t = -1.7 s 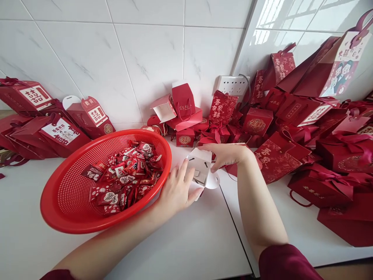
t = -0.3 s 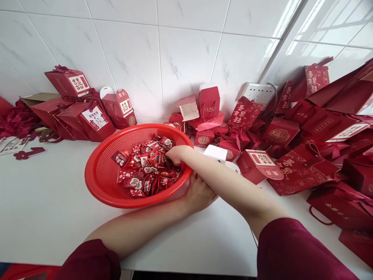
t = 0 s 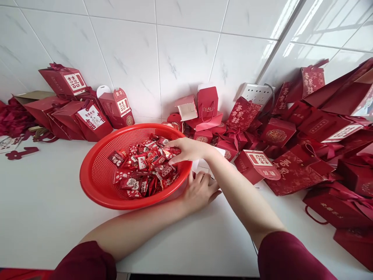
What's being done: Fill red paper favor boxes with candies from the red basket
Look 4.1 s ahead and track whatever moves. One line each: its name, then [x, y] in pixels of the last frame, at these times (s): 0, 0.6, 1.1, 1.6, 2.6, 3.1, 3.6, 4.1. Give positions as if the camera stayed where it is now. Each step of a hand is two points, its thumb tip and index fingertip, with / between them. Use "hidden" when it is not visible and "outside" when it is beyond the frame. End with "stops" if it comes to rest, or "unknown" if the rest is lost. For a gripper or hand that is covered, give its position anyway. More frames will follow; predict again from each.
red paper favor box with gold emblem: [207, 166] [213, 167] [210, 168] [213, 157] [211, 156] [212, 156] [208, 168] [208, 168]
red and white wrapped candy: [173, 152] [213, 142] [213, 172] hidden hidden hidden hidden hidden
left hand: [219, 190]/[219, 181] [219, 188]/[228, 175] [221, 191]/[229, 177] [213, 188]/[222, 180] [214, 189]/[220, 181] [213, 189]/[220, 183] [211, 189]/[227, 175] [212, 190]/[224, 176]
right hand: [170, 165]/[162, 153] [213, 154]/[206, 148] [209, 153]/[205, 152] [173, 164]/[162, 169] [173, 167]/[171, 162] [172, 162]/[172, 160] [204, 145]/[193, 140] [207, 155]/[200, 151]

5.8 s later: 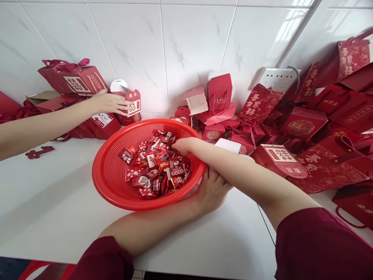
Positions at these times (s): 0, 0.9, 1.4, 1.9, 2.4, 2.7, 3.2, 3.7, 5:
red paper favor box with gold emblem: [227, 149] [224, 161] [226, 161] [228, 167] [228, 167] [228, 167] [230, 165] [228, 164] [243, 168]
orange wrapped candy: hidden [224, 138] [233, 137] [241, 141] [243, 143] [239, 153] hidden hidden hidden
left hand: [224, 184]/[237, 173] [227, 184]/[243, 170] [231, 188]/[243, 175] [240, 197]/[247, 181] [237, 194]/[247, 180] [237, 195]/[248, 181] [238, 196]/[250, 183] [236, 193]/[249, 182] [249, 214]/[261, 216]

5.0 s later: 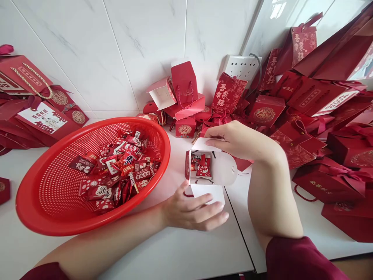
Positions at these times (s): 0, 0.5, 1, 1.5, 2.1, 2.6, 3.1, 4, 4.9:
red paper favor box with gold emblem: [204, 167] [201, 173] [197, 170] [197, 170] [195, 169] [198, 170] [199, 175] [209, 247] [58, 180]
left hand: [213, 213]/[221, 216] [197, 185]/[176, 148] [193, 175]/[179, 149] [195, 176]/[190, 154] [195, 177]/[191, 155] [184, 169]/[188, 153] [189, 173]/[194, 162] outside/[203, 213] unknown
right hand: [209, 141]/[213, 149] [193, 148]/[191, 154] [194, 146]/[198, 155] [204, 161]/[193, 156] [210, 154]/[200, 148] [204, 161]/[210, 159] [197, 151]/[199, 154] [198, 150]/[199, 151] [198, 154]/[199, 155]

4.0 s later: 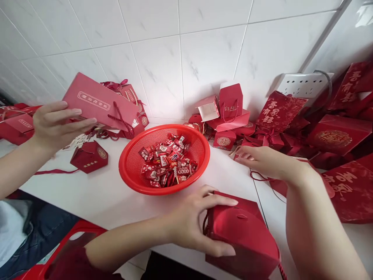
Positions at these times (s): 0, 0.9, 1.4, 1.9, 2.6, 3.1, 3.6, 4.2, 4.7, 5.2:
red paper favor box with gold emblem: [240, 233] [139, 156] [118, 140] [118, 138] [122, 137] stops
red paper favor box with gold emblem: hidden [243, 152] [243, 152] [243, 152] [243, 152] [249, 150] [245, 151] [220, 169] [222, 173] [223, 176]

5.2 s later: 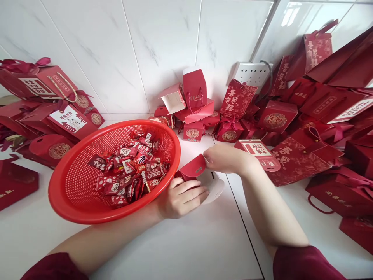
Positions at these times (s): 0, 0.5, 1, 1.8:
red paper favor box with gold emblem: [197, 173] [201, 174] [202, 173] [209, 176]
left hand: [202, 199]/[209, 194] [217, 216]/[206, 202] [208, 197]/[211, 197] [195, 188]/[195, 195]
right hand: [212, 161]/[214, 166] [216, 164]/[217, 170] [219, 165]/[220, 168] [203, 155]/[210, 156]

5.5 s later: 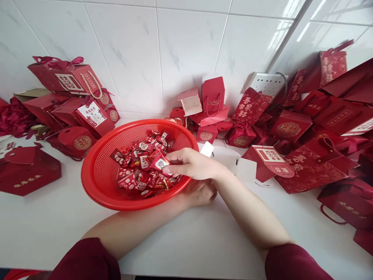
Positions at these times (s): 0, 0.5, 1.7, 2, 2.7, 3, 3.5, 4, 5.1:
red paper favor box with gold emblem: [224, 162] [227, 168] [213, 175] [214, 178] [214, 176] [214, 175] [213, 174] [213, 167] [213, 154]
red wrapped candy with white label: [160, 163] [230, 150] hidden hidden hidden hidden hidden hidden hidden
left hand: [216, 187]/[223, 179] [217, 186]/[229, 178] [223, 200]/[231, 200] [222, 198]/[232, 197] [220, 196]/[231, 194] [219, 194]/[231, 193] [219, 194]/[229, 193] [221, 191]/[233, 187] [223, 194]/[227, 195]
right hand: [164, 172]/[169, 175] [234, 152]/[233, 153] [171, 148]/[168, 146] [177, 155]/[167, 148] [167, 156]/[163, 156] [166, 158]/[160, 156] [177, 159]/[163, 158] [189, 142]/[177, 141] [242, 157]/[228, 160]

